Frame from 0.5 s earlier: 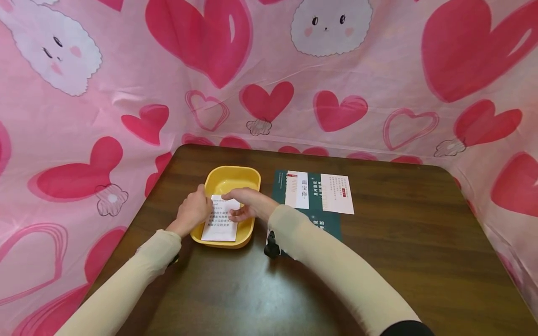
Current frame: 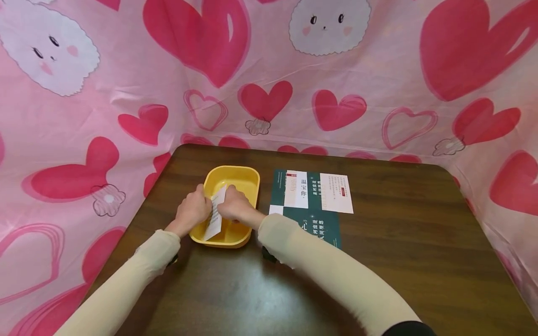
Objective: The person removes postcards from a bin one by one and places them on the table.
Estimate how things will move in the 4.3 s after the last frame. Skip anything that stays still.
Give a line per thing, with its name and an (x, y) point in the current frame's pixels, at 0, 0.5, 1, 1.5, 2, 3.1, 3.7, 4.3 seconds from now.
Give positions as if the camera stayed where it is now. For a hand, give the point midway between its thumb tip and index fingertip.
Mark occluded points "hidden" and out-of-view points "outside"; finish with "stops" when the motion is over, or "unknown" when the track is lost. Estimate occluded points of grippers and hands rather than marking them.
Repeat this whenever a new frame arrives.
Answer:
white postcard with black text: (216, 214) (222, 211) (238, 196) (263, 188) (294, 193) (331, 219) (337, 233) (339, 237)
right hand: (221, 204) (229, 209) (246, 195) (275, 186) (309, 192) (347, 222) (352, 237) (354, 244)

